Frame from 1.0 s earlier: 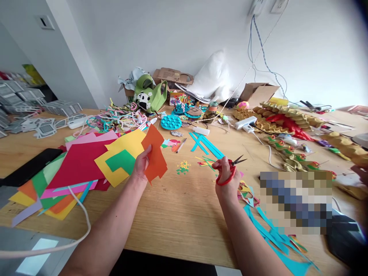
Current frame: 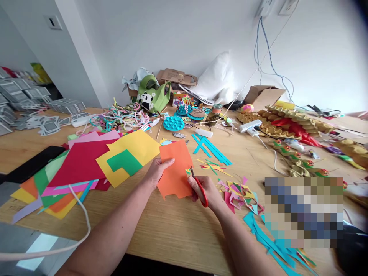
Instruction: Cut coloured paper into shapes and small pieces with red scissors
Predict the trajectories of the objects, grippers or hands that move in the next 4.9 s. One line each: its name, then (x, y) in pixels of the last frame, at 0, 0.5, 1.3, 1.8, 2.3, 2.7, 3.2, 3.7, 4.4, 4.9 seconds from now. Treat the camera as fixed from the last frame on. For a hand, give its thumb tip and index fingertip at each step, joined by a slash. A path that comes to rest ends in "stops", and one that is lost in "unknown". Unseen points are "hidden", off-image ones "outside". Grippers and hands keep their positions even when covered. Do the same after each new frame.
left hand: (176, 159)/(178, 161) (180, 165)/(179, 162) (179, 167)/(181, 163) (179, 166)/(180, 163) (179, 167)/(180, 162) (179, 167)/(180, 163) (181, 168)/(180, 165) (182, 168)/(181, 166) (183, 170)/(183, 167) (184, 172)/(184, 168)

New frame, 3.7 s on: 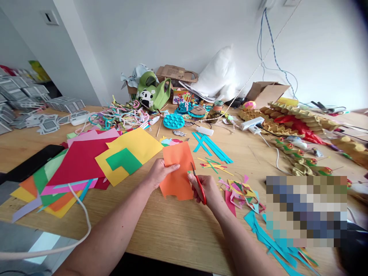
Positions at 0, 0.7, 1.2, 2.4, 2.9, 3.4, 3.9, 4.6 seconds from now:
orange paper sheet: (177, 171) (178, 173) (178, 175) (179, 177) (179, 178) (180, 180) stops
left hand: (181, 167)/(181, 164) (183, 168)/(183, 166) (184, 171)/(184, 166) (184, 171)/(185, 169) (185, 172)/(186, 169) (186, 174)/(187, 172) stops

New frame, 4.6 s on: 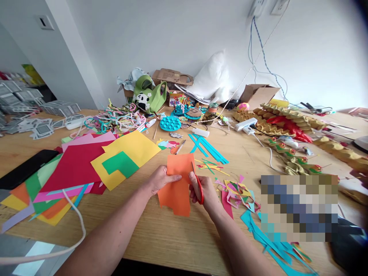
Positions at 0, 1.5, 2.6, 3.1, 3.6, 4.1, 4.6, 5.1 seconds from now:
red-handled scissors: (197, 181) (199, 182) (200, 181) (201, 180) (222, 172) (196, 180) (197, 179) (204, 176)
orange paper sheet: (177, 184) (177, 190) (177, 193) (176, 191) (171, 213) (171, 230) stops
left hand: (183, 177)/(185, 174) (184, 182)/(187, 176) (185, 186)/(189, 178) (183, 184)/(187, 176) (179, 202)/(181, 200) (182, 189)/(171, 193) (185, 187)/(174, 191) (185, 180)/(179, 186)
right hand: (187, 173)/(189, 190) (187, 173)/(192, 188) (188, 173)/(194, 188) (190, 172)/(195, 188) (212, 162)/(210, 174) (198, 175)/(198, 176) (201, 176)/(200, 177) (199, 173)/(199, 173)

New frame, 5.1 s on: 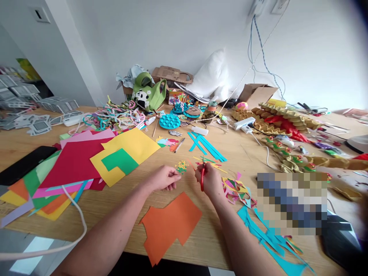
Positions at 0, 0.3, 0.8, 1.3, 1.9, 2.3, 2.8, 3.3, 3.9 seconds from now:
red-handled scissors: (203, 173) (198, 175) (196, 178) (202, 174) (207, 172) (205, 172) (201, 176) (200, 176) (198, 177)
narrow orange paper strip: hidden (179, 168) (181, 178) (181, 177) (184, 173) (179, 166) (176, 166) (178, 160) (175, 163)
left hand: (184, 177)/(178, 182) (184, 171)/(185, 169) (186, 170)/(182, 174) (184, 178)/(181, 180) (179, 172)/(175, 173) (163, 148)/(173, 161) (179, 164)/(177, 167) (174, 157)/(183, 167) (179, 165)/(181, 167)
right hand: (198, 170)/(198, 170) (187, 176)/(189, 177) (181, 180)/(185, 180) (189, 170)/(190, 174) (193, 170)/(197, 172) (191, 171)/(194, 172) (185, 174)/(190, 174) (186, 172)/(190, 175) (185, 172)/(186, 177)

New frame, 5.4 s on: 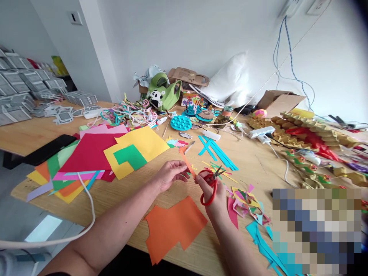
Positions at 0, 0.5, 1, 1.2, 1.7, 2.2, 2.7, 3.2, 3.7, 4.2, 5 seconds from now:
red-handled scissors: (211, 183) (205, 186) (199, 190) (197, 192) stops
left hand: (189, 166)/(191, 168) (191, 169)/(190, 171) (184, 162)/(183, 165) (184, 163)/(183, 166) (185, 164)/(183, 166) (185, 163)/(183, 166) (184, 164)/(183, 166) (188, 168)/(185, 166) stops
right hand: (196, 176)/(199, 181) (192, 176)/(196, 180) (187, 179)/(190, 196) (183, 183)/(190, 200) stops

